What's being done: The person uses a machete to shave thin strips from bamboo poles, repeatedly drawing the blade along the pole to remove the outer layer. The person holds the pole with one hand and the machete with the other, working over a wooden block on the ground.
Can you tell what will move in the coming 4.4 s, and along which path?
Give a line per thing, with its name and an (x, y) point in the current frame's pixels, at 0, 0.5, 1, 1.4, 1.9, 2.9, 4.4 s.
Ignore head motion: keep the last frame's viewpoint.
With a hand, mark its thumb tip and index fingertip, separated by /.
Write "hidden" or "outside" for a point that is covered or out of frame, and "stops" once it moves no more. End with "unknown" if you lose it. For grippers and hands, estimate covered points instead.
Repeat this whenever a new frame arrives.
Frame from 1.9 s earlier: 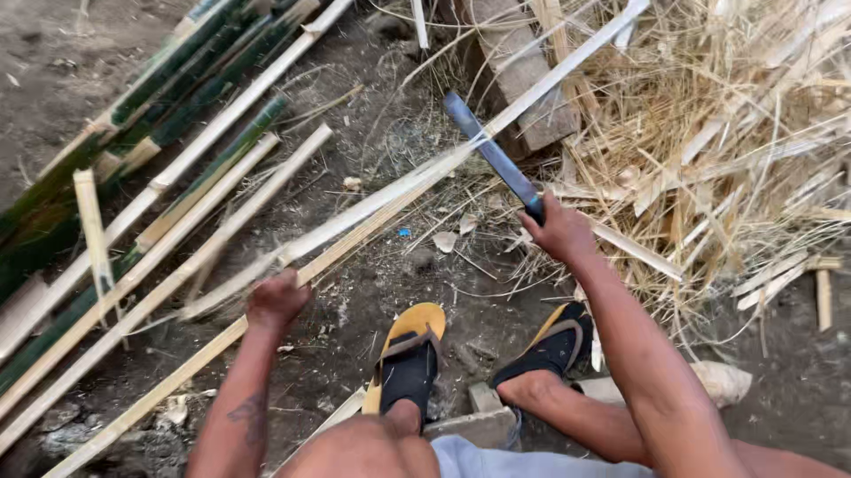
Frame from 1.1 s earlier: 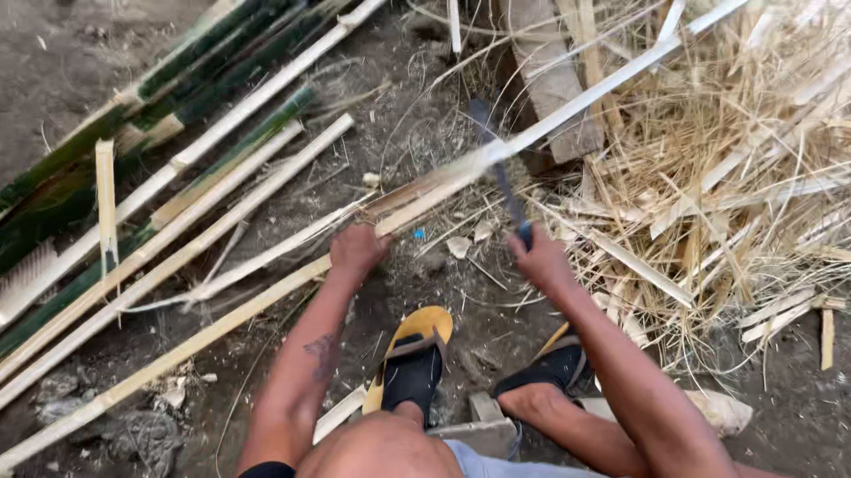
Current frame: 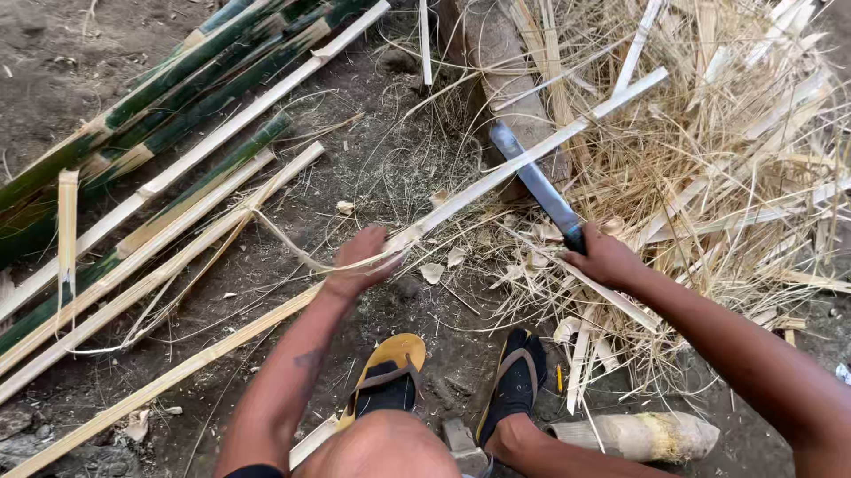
machete: (537, 185) (512, 186) (553, 166) (481, 220) (465, 245) (588, 198) (610, 213)
long pale bamboo slat: (339, 276) (384, 252) (389, 243) (384, 247) (390, 246) (312, 268) (408, 229)
bent, frayed bamboo shaving: (312, 262) (307, 294) (289, 316) (283, 325) (357, 350) (322, 333) (424, 224)
left hand: (396, 254)/(383, 245) (396, 258)/(381, 259) (367, 284)/(355, 262) (351, 279)/(334, 275) (377, 257)/(362, 252) (276, 277)/(280, 263) (493, 206)/(476, 173)
right hand: (561, 249)/(586, 238) (541, 244)/(556, 236) (563, 239)/(576, 237) (534, 255)/(547, 255) (523, 270)/(540, 263) (577, 246)/(584, 258) (588, 279)/(582, 280)

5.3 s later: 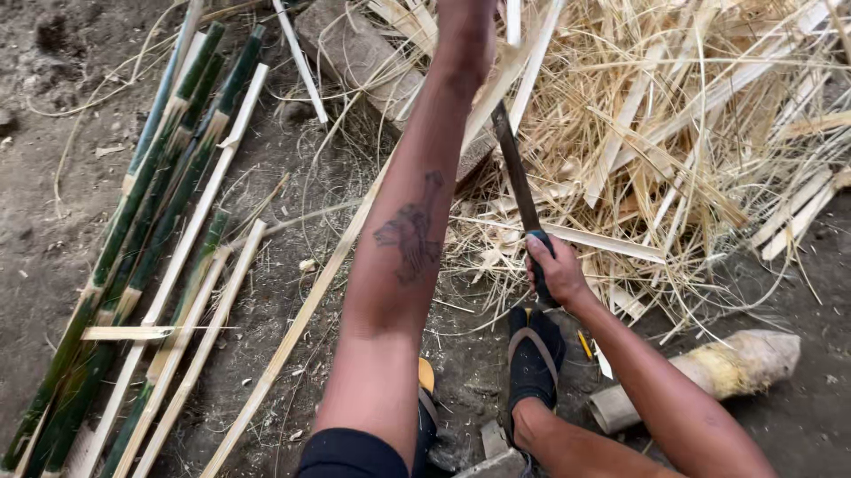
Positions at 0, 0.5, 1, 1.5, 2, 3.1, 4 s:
machete: (521, 193) (496, 205) (496, 158) (531, 170) (491, 187) (501, 113) (493, 201)
bent, frayed bamboo shaving: (489, 93) (286, 209) (253, 141) (488, 131) (429, 79) hidden hidden
left hand: (501, 5)/(503, 22) (264, 251)/(236, 224) (250, 157)/(258, 159) (453, 185)/(457, 188) (425, 120)/(424, 98) (358, 246)/(355, 234) (414, 217)/(400, 190)
right hand: (533, 240)/(532, 252) (507, 237)/(510, 254) (513, 205)/(506, 219) (527, 233)/(522, 242) (506, 222)/(508, 237) (497, 197)/(513, 173) (492, 264)/(495, 258)

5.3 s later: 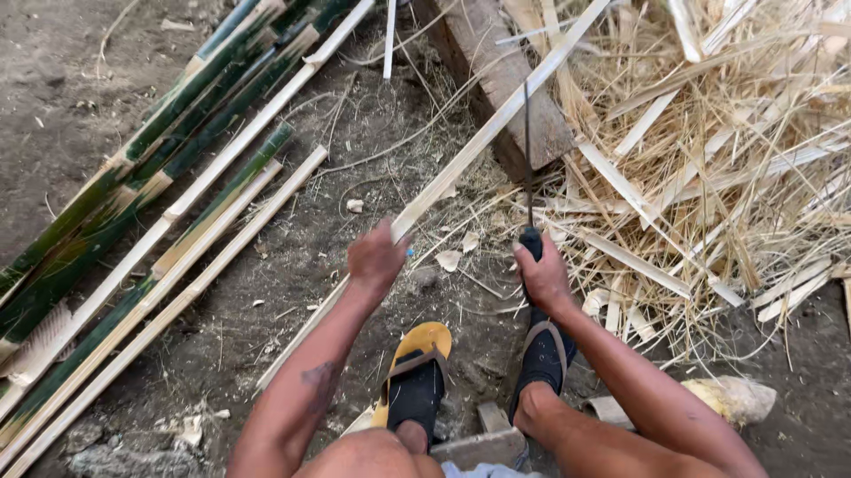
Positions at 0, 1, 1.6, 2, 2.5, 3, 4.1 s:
machete: (529, 186) (442, 241) (469, 205) (546, 123) (545, 135) (559, 105) (442, 226)
long pale bamboo slat: (432, 194) (452, 198) (454, 190) (442, 199) (441, 198) (420, 198) (443, 194)
left hand: (409, 235)/(392, 231) (413, 248)/(409, 263) (414, 249)/(404, 256) (371, 286)/(364, 287) (341, 295)/(335, 299) (320, 302)/(316, 304) (379, 267)/(372, 278)
right hand: (515, 245)/(522, 245) (494, 273)/(521, 266) (503, 255)/(535, 247) (564, 178)/(589, 180) (569, 185)/(595, 186) (588, 161)/(605, 164) (490, 268)/(511, 261)

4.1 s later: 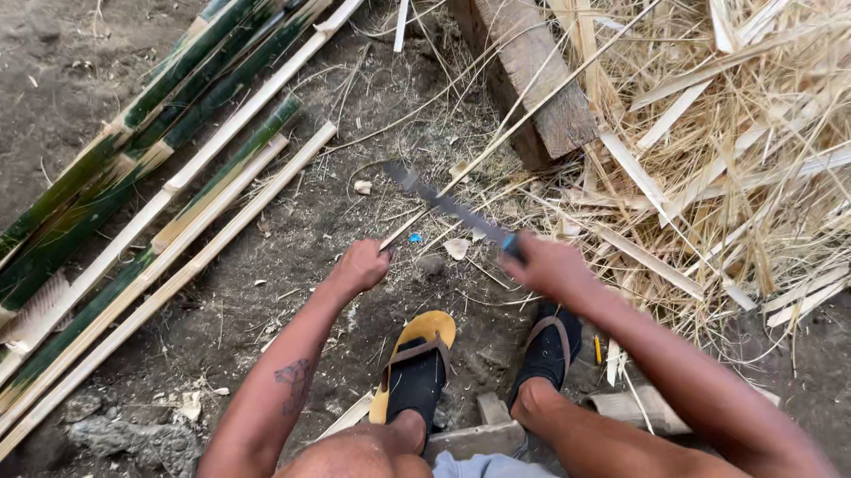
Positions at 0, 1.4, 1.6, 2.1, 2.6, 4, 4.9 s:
machete: (456, 211) (531, 159) (452, 245) (477, 222) (479, 209) (491, 198) (448, 247)
long pale bamboo slat: (459, 178) (486, 176) (492, 179) (488, 180) (478, 179) (470, 180) (473, 187)
left hand: (387, 250)/(380, 260) (425, 264)/(420, 274) (430, 251)/(423, 256) (447, 257)/(425, 251) (412, 260)/(403, 264) (386, 273)/(374, 280) (407, 255)/(402, 262)
right hand: (504, 258)/(526, 251) (548, 231)/(570, 236) (509, 274)/(533, 260) (524, 273)/(549, 263) (534, 263)/(559, 257) (543, 238)/(569, 232) (503, 280)/(531, 269)

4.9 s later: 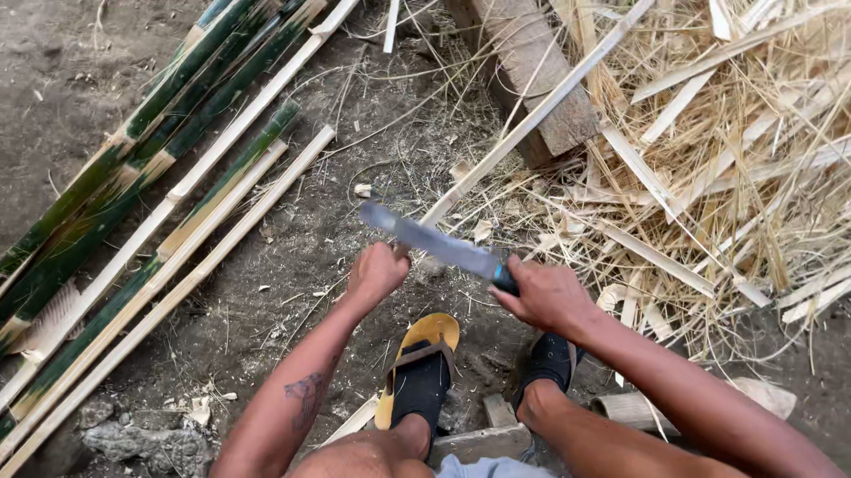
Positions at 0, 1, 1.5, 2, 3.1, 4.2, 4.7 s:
machete: (441, 247) (463, 207) (490, 165) (577, 145) (433, 241) (527, 128) (660, 42)
long pale bamboo slat: (465, 185) (480, 165) (442, 197) (451, 208) (390, 234) (404, 230) (397, 233)
left hand: (402, 257)/(397, 263) (435, 216)/(433, 230) (376, 276)/(371, 281) (489, 175)/(486, 186) (349, 274)/(338, 279) (379, 263)/(370, 272) (344, 291)/(333, 302)
right hand: (498, 278)/(526, 266) (524, 246)/(547, 228) (538, 220)/(559, 213) (584, 210)/(606, 221) (498, 265)/(519, 253) (551, 188)/(581, 186) (657, 114)/(679, 123)

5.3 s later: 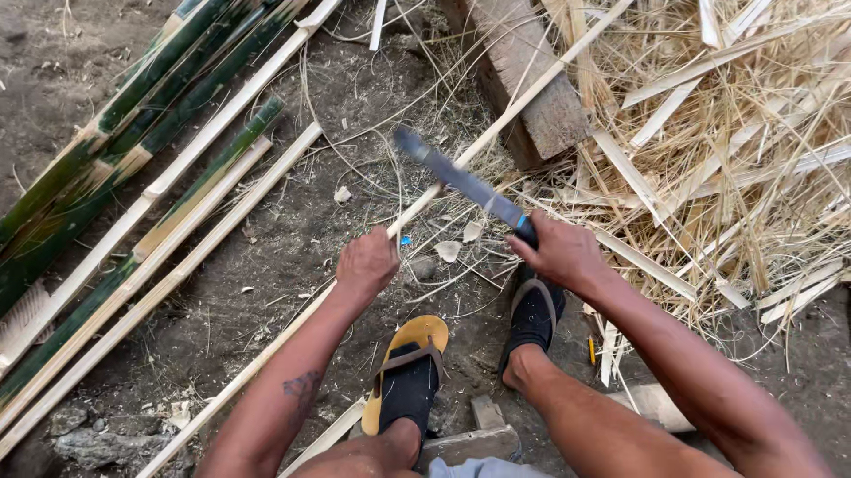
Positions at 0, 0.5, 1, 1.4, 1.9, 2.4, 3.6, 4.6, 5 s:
machete: (468, 186) (494, 158) (558, 121) (447, 197) (466, 202) (440, 221) (453, 216) (454, 218) (475, 190)
long pale bamboo slat: (392, 231) (391, 236) (403, 229) (393, 230) (385, 236) (370, 241) (408, 226) (398, 220) (370, 225)
left hand: (391, 240)/(384, 252) (358, 274)/(352, 279) (359, 276)/(353, 285) (391, 241)/(385, 250) (381, 252)/(375, 265) (350, 266)/(337, 287) (417, 228)/(405, 233) (413, 213)/(405, 219) (342, 245)/(329, 254)
right hand: (503, 253)/(533, 244) (532, 215)/(551, 214) (576, 182)/(609, 183) (485, 263)/(514, 254) (513, 251)/(538, 243) (497, 273)/(519, 263) (504, 261)/(529, 256) (501, 267)/(525, 259) (514, 238)/(535, 234)

